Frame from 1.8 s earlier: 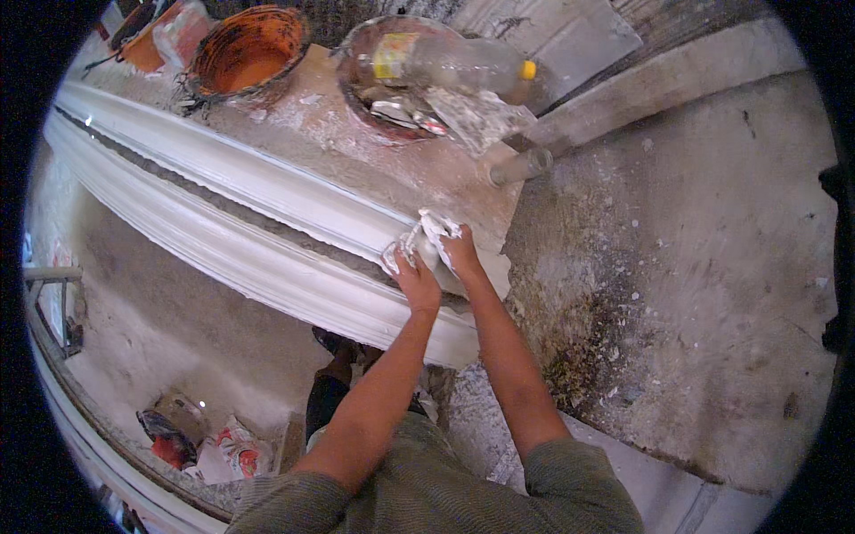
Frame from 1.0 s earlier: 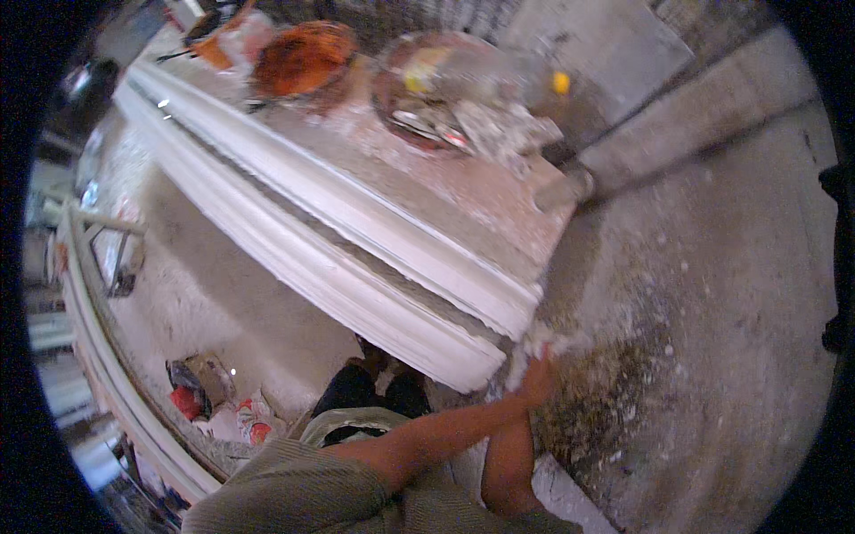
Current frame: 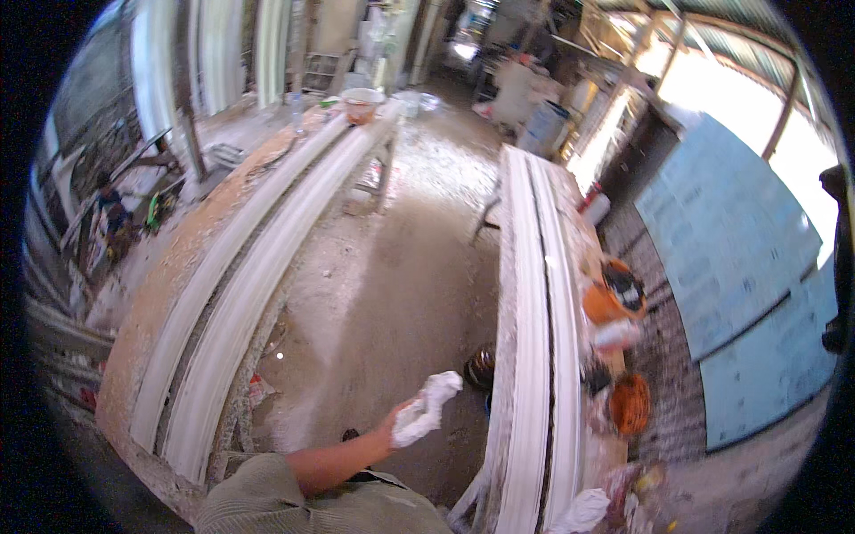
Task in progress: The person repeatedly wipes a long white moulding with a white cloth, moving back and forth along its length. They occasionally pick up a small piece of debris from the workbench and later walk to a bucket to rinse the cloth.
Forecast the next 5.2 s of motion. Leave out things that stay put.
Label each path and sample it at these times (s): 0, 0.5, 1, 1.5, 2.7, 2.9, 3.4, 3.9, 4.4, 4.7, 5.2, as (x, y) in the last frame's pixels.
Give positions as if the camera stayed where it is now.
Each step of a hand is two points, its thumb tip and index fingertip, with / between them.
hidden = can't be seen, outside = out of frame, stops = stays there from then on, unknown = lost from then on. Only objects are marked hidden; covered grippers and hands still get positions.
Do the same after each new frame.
white plaster-soaked cloth: (425, 407) (276, 343) (250, 372) (396, 485) outside (418, 531) (429, 521) (423, 498) (432, 530) outside outside
left hand: (420, 402)/(434, 396) (264, 340)/(271, 324) (243, 386)/(235, 376) (404, 498)/(386, 503) outside (441, 531)/outside (453, 513)/(451, 528) (440, 492)/(437, 501) (442, 526)/outside outside outside
right hand: (606, 509)/(608, 506) (471, 320)/(476, 323) (298, 280)/(301, 277) (276, 378)/(274, 373) outside outside outside outside outside outside outside

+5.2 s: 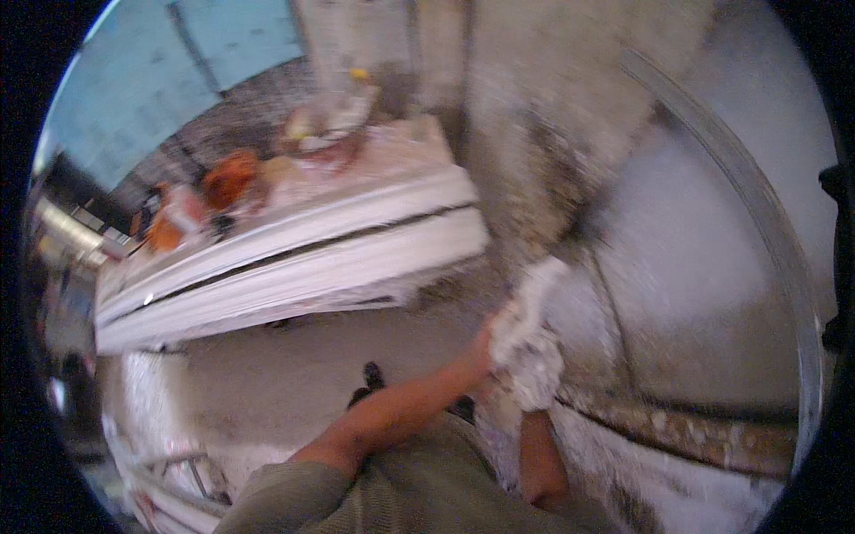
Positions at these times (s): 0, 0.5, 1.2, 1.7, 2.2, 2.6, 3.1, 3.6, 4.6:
white plaster-soaked cloth: (525, 310) (551, 330) (628, 315) (523, 281) (285, 330) (209, 385) (185, 425) (152, 447) (160, 501)
left hand: (523, 322)/(530, 312) (555, 313)/(563, 316) (612, 307)/(610, 290) (496, 279)/(503, 266) (265, 326)/(280, 316) (194, 390)/(201, 375) (177, 435)/(182, 424) (152, 454)/(155, 448) (161, 499)/(166, 506)
right hand: (525, 350)/(525, 342) (586, 343)/(606, 334) (590, 357)/(597, 349) (573, 343)/(584, 339) (577, 317)/(589, 314) (468, 314)/(478, 304) (216, 334)/(219, 326) (125, 353)/(125, 353) (110, 332)/(108, 327)

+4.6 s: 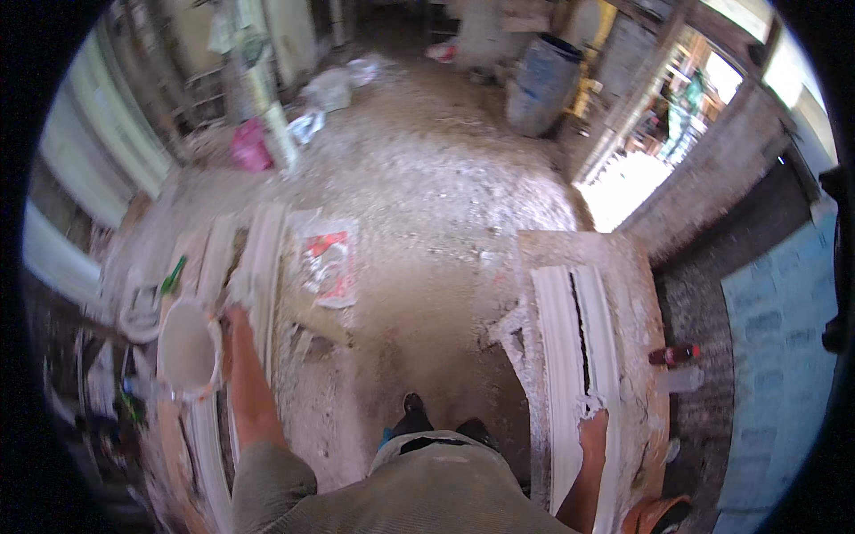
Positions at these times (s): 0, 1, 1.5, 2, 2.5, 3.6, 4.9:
white plaster-soaked cloth: (238, 291) (275, 178) (296, 135) (422, 37) (430, 23) (513, 81) (525, 97)
left hand: (242, 304)/(232, 304) (256, 221)/(233, 222) (304, 121)/(292, 128) (420, 30)/(422, 35) (429, 16)/(430, 21) (514, 78)/(512, 81) (524, 94)/(526, 93)
right hand: (580, 416)/(586, 401) (528, 192)/(532, 186) (497, 165)/(498, 165) (492, 180)/(494, 181) (500, 88)/(501, 88) (516, 81)/(517, 81) (525, 100)/(527, 103)

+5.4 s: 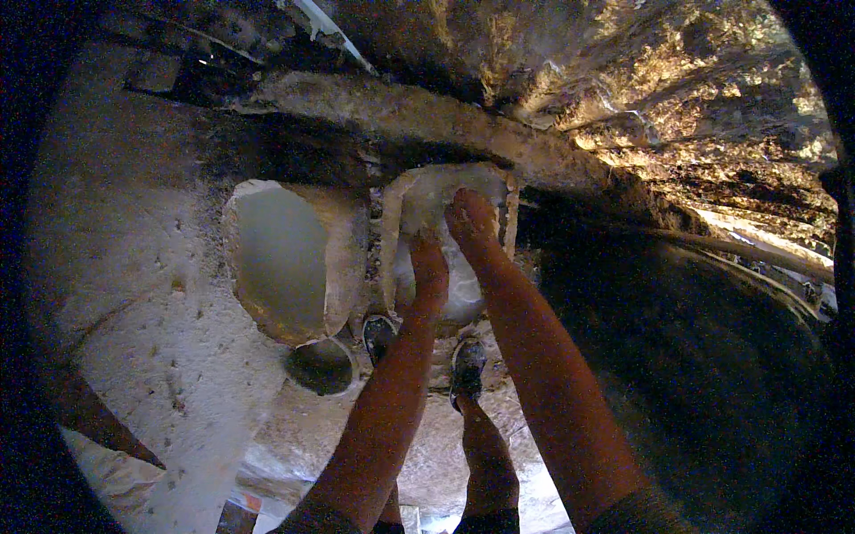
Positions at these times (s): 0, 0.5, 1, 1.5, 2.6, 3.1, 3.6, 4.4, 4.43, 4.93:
white plaster-soaked cloth: (430, 224) (448, 218) (446, 246) (426, 231) (448, 231) (472, 237) (460, 221) (278, 259) (277, 261) hidden
left hand: (448, 243)/(443, 237) (465, 227)/(463, 221) (453, 218)/(448, 210) (440, 231)/(435, 220) (458, 241)/(451, 225) (450, 236)/(450, 218) (450, 238)/(440, 218) (279, 263)/(285, 252) (279, 263)/(285, 252) (282, 253)/(289, 242)
right hand: (449, 215)/(454, 207) (435, 230)/(441, 222) (453, 221)/(458, 213) (455, 271)/(470, 243) (445, 249)/(456, 221) (456, 252)/(484, 236) (454, 234)/(473, 222) (281, 248)/(292, 233) stops

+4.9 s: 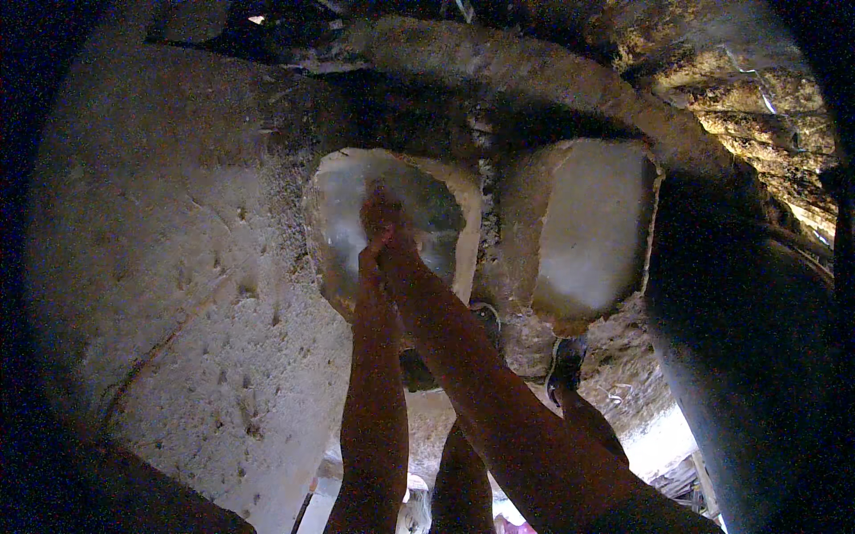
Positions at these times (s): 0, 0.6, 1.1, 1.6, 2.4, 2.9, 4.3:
white plaster-soaked cloth: hidden hidden (373, 219) (374, 248) (372, 246) (357, 326) hidden
left hand: (379, 239)/(384, 225) (361, 241)/(367, 231) (364, 214)/(370, 205) (354, 232)/(361, 223) (365, 254)/(372, 239) (314, 318)/(331, 286) unknown
right hand: (369, 232)/(377, 218) (347, 263)/(350, 250) (383, 238)/(386, 230) (385, 261)/(383, 252) (386, 257)/(379, 229) (695, 488)/(735, 475) unknown

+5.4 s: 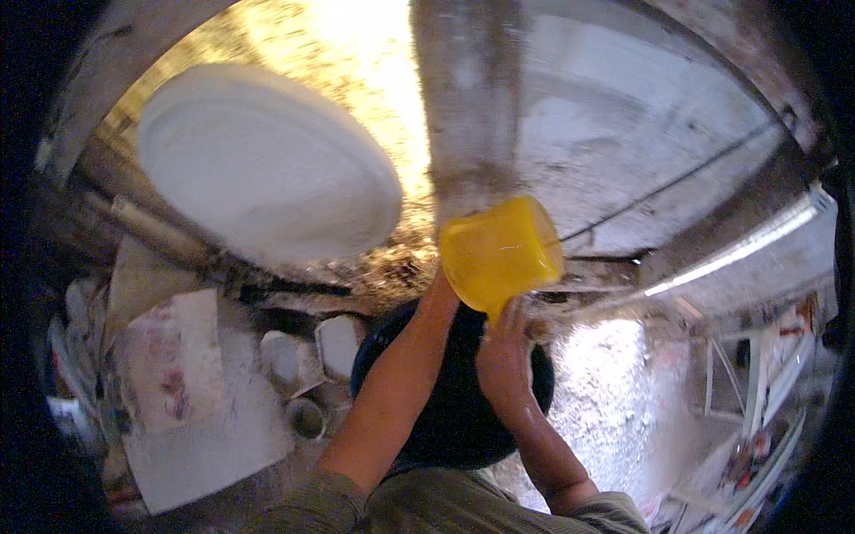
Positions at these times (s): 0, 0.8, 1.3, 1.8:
white plaster-soaked cloth: hidden (407, 276) (415, 266) (370, 265)
yellow plastic water dipper: (500, 254) (449, 371) (450, 296) (438, 276)
left hand: (459, 230)/(472, 236) (392, 255)/(411, 258) (437, 269)/(448, 262) (404, 279)/(365, 248)
right hand: (488, 329)/(511, 298) (470, 390)/(465, 395) (461, 361)/(463, 364) (467, 308)/(442, 316)

